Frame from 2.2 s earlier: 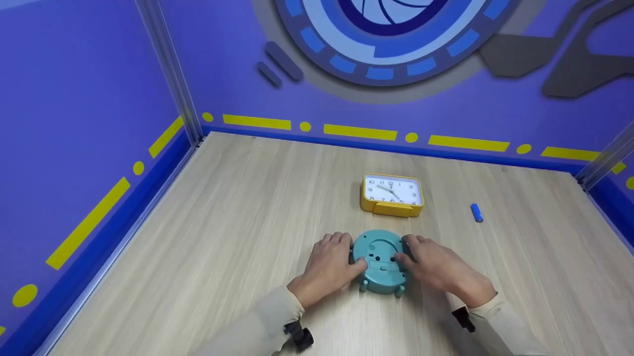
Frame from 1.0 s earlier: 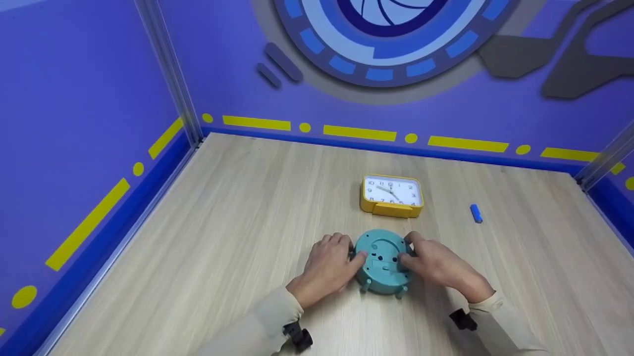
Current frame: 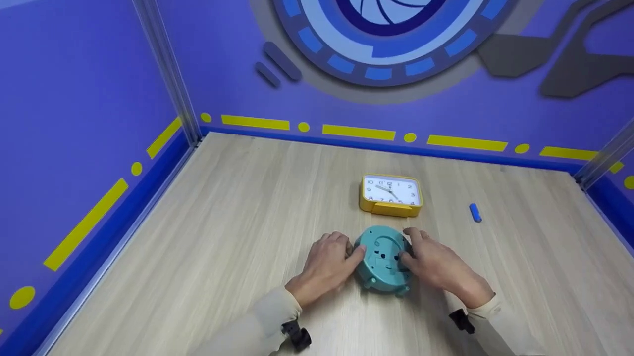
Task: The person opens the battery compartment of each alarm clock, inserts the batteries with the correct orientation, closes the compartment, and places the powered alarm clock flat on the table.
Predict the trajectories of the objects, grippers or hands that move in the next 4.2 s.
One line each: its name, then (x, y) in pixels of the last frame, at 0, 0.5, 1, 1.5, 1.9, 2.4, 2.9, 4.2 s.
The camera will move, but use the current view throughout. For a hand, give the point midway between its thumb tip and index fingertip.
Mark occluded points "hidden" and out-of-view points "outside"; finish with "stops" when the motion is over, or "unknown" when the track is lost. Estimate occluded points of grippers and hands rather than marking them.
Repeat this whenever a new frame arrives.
left hand: (359, 256) (361, 254) (360, 243) (362, 240) (366, 240) (367, 241) (366, 239) (373, 244)
right hand: (405, 247) (394, 249) (392, 248) (392, 246) (391, 244) (382, 251) (385, 254) (392, 235)

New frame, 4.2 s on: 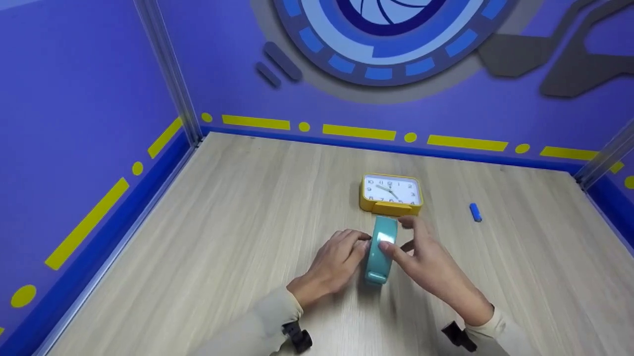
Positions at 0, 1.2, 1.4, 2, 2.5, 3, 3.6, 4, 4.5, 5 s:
left hand: (373, 244) (377, 252) (375, 252) (373, 260) (370, 257) (363, 251) (358, 252) (357, 251) (356, 252) (351, 249)
right hand: (392, 235) (402, 233) (404, 232) (405, 236) (409, 242) (406, 247) (402, 255) (403, 257) (402, 257) (396, 256)

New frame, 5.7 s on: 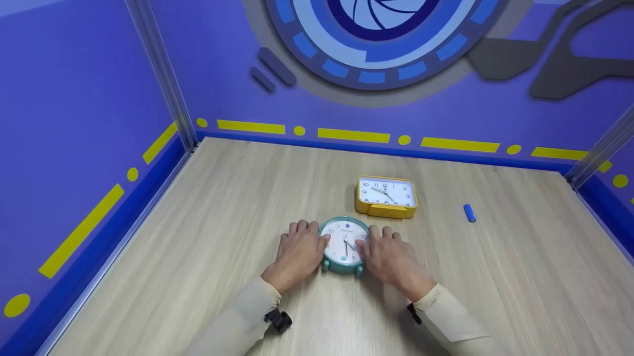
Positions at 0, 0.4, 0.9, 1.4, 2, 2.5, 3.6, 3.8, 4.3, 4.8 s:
round teal alarm clock: (345, 243) (328, 233) (314, 219) (308, 205) (309, 196) stops
left hand: (327, 238) (312, 227) (298, 215) (292, 202) (291, 191) (291, 190) (291, 192) (290, 194) (291, 183) (315, 179)
right hand: (369, 243) (352, 229) (337, 217) (332, 205) (330, 195) (329, 193) (329, 199) (328, 205) (331, 217) (344, 211)

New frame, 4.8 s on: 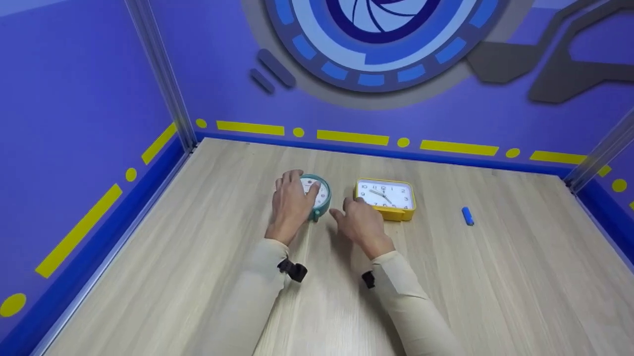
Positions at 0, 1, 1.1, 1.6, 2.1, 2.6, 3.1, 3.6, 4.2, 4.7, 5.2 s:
rectangular yellow alarm clock: (384, 200) (384, 199) (384, 199) (383, 199) (383, 200) (384, 201) (384, 209) (385, 221) (382, 240) (377, 254) (374, 261)
left hand: (313, 181) (361, 184) (362, 186) (360, 196) (365, 199) (362, 200) (362, 210) (361, 221) (355, 239) (348, 254) (345, 259)
right hand: (342, 213) (408, 191) (410, 192) (416, 198) (416, 198) (415, 200) (415, 209) (416, 223) (414, 244) (410, 259) (409, 265)

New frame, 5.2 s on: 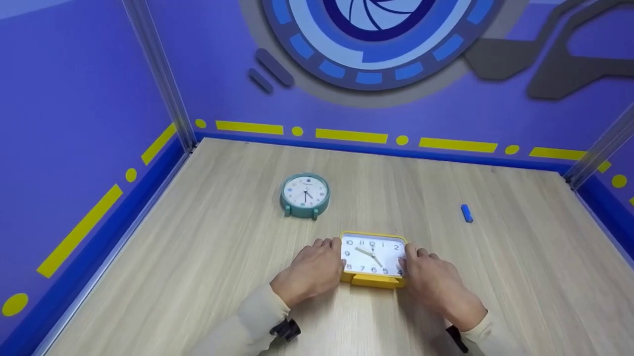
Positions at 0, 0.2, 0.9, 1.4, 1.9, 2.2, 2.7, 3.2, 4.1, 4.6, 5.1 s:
rectangular yellow alarm clock: (373, 259) (374, 260) (373, 260) (375, 259) (378, 256) (379, 255) (379, 253) (377, 251) (378, 249) stops
left hand: (344, 257) (342, 255) (342, 255) (341, 255) (346, 254) (347, 253) (351, 251) (352, 241) (357, 238) (359, 234) (362, 239)
right hand: (408, 262) (410, 261) (409, 253) (410, 253) (411, 253) (413, 252) (392, 249) (388, 249) (388, 247) (390, 245) (392, 240)

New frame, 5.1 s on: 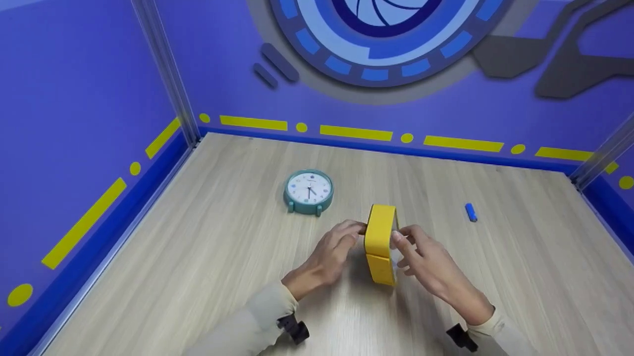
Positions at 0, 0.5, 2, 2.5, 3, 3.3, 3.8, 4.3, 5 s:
rectangular yellow alarm clock: (381, 243) (381, 243) (386, 246) (392, 245) (399, 247) (399, 247) (400, 248) (393, 248) (390, 250)
left hand: (366, 236) (371, 242) (375, 250) (377, 256) (378, 258) (376, 264) (371, 266) (362, 260) (358, 256)
right hand: (396, 238) (397, 236) (408, 231) (408, 235) (415, 243) (422, 242) (430, 243) (435, 247) (431, 250)

